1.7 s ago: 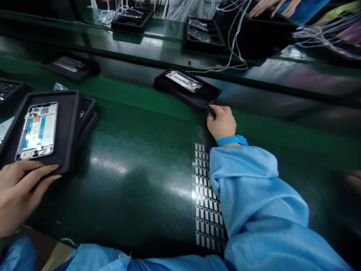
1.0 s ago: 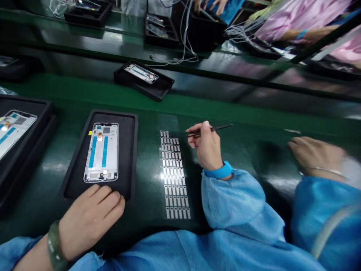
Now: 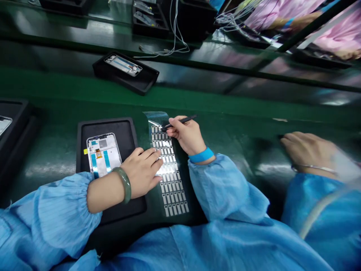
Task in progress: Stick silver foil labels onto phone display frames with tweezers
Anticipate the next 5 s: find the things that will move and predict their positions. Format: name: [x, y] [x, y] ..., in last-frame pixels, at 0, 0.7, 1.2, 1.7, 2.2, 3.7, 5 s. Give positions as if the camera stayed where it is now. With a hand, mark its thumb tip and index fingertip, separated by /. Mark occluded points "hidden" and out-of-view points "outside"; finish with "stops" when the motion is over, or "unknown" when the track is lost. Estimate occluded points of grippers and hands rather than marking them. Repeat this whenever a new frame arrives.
black tweezers: [179, 122] [152, 124] [131, 130] [134, 126] [132, 133] stops
small silver foil label: [160, 129] [127, 137] [107, 149] [111, 142] [113, 151] stops
left hand: [162, 177]/[163, 161] [114, 153]/[117, 145] [104, 151]/[103, 151] [113, 168]/[109, 155] [114, 170]/[111, 160] [114, 171]/[111, 160] [113, 169]/[116, 157]
right hand: [169, 118]/[174, 122] [142, 120]/[144, 122] [113, 134]/[119, 132] [119, 127]/[122, 127] [115, 137]/[120, 136] stops

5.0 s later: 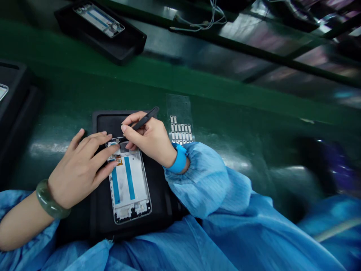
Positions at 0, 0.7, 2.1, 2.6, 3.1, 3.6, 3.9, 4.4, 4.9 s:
black tweezers: [141, 123] [145, 118] [140, 127] [139, 126] [138, 126] [148, 121] [141, 126] [137, 131] [133, 132]
right hand: [122, 127]/[124, 126] [123, 121]/[127, 114] [121, 130]/[121, 125] [121, 129]/[119, 126] [119, 129]/[119, 126] [124, 123]/[127, 118] [121, 130]/[121, 122] [122, 132]/[118, 127] [120, 134]/[115, 130]

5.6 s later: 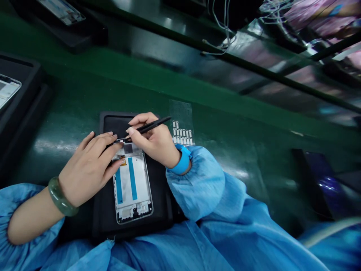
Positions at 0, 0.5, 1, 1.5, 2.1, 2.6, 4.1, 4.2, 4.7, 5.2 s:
black tweezers: [148, 127] [143, 136] [132, 131] [137, 128] [144, 127] [141, 127] [198, 79] [199, 78] [218, 97] [200, 118]
black foam tray with phone frame: hidden hidden hidden hidden [16, 121] [16, 121] outside outside [69, 156] [122, 171]
left hand: [122, 161]/[123, 145] [122, 162]/[123, 145] [122, 161]/[122, 147] [122, 162]/[122, 145] [121, 161]/[122, 145] [121, 161]/[122, 145] [21, 167]/outside [22, 168]/[10, 161] [117, 188]/[114, 159] [171, 198]/[172, 174]
right hand: [129, 130]/[130, 124] [125, 137]/[125, 136] [118, 135]/[117, 131] [121, 132]/[121, 128] [127, 129]/[127, 125] [125, 130]/[125, 128] [191, 82]/[190, 85] [190, 82]/[190, 86] [218, 86]/[195, 101] [187, 113]/[189, 116]

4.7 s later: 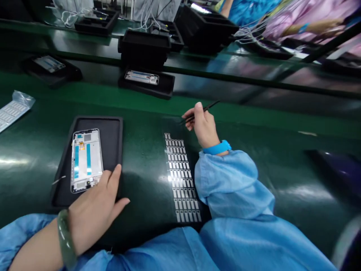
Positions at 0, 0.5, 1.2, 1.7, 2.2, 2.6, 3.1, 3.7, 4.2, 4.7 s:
black tweezers: [200, 112] [190, 130] [187, 127] [181, 126] [157, 134] [149, 137] [144, 137] [147, 140] [147, 143] [147, 136]
black foam tray with phone frame: [88, 162] [128, 176] stops
small silver foil label: hidden hidden [167, 135] [164, 137] [133, 151] [124, 154] [120, 156] [121, 157] [123, 155] [123, 148]
left hand: [123, 193]/[121, 168] [170, 199]/[171, 178] [175, 172]/[174, 160] [167, 151]/[162, 144] [134, 151]/[136, 151] [125, 156]/[128, 152] [125, 155]/[122, 160] [126, 158]/[123, 162] stops
right hand: [196, 104]/[184, 117] [177, 126]/[181, 129] [176, 126]/[180, 127] [170, 122]/[173, 127] [139, 134]/[145, 135] [129, 140]/[133, 140] [127, 141]/[133, 139] [128, 144]/[133, 145] [129, 148]/[130, 147] unknown

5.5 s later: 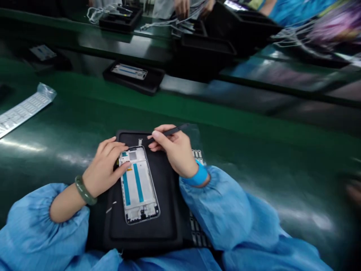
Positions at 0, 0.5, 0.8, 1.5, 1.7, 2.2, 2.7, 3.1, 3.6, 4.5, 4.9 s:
black tweezers: [167, 133] [149, 134] [147, 138] [147, 138] [146, 138] [147, 137] [147, 138] [153, 133] [145, 131] [142, 138] [140, 141]
small silver foil label: [140, 142] [128, 146] [127, 149] [127, 150] [127, 149] [128, 148] [127, 150] hidden hidden hidden hidden
left hand: [129, 162]/[129, 149] [126, 164]/[123, 159] [124, 164]/[124, 159] [125, 164]/[125, 159] [124, 164]/[125, 158] [124, 165]/[125, 158] [123, 164]/[129, 156] stops
right hand: [153, 131]/[155, 129] [135, 135]/[139, 136] [132, 139]/[136, 140] [131, 141]/[135, 141] [132, 141]/[136, 141] [132, 141]/[136, 141] [131, 142]/[136, 142] [136, 136]/[140, 136] [129, 134]/[133, 133] [131, 140]/[130, 139] [130, 142]/[128, 142]

